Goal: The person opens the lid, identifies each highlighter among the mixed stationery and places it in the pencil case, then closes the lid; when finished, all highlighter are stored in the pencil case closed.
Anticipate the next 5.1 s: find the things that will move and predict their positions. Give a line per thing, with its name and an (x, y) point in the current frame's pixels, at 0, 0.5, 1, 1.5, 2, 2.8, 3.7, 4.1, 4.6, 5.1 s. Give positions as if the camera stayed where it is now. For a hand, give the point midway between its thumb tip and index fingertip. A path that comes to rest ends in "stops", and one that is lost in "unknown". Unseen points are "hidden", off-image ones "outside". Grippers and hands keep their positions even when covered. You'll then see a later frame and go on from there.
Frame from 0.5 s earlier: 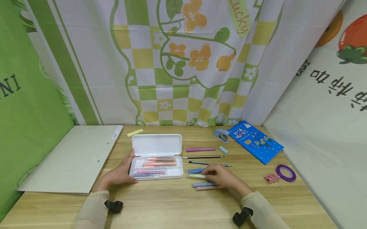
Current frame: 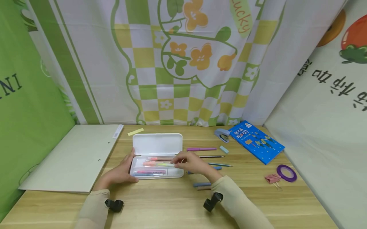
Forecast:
yellow highlighter: (168, 165) (152, 168) stops
light blue highlighter: (206, 184) (206, 184) (206, 184) (206, 184) (206, 184) (199, 173) (161, 159) stops
right hand: (176, 164) (157, 167) (155, 168) (170, 164) (208, 178) (203, 171) (166, 158) (169, 157) (192, 161) (213, 180)

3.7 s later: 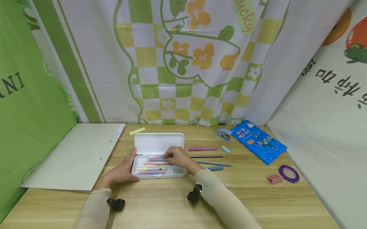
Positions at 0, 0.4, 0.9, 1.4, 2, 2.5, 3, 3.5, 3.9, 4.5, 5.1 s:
beige-pink highlighter: (215, 188) (215, 188) (215, 188) (215, 188) (213, 186) (197, 172) (158, 167) (152, 171) stops
right hand: (168, 158) (170, 157) (193, 161) (215, 180) (216, 184) (200, 171) (164, 167) (155, 170) (158, 167) (190, 144) (187, 137)

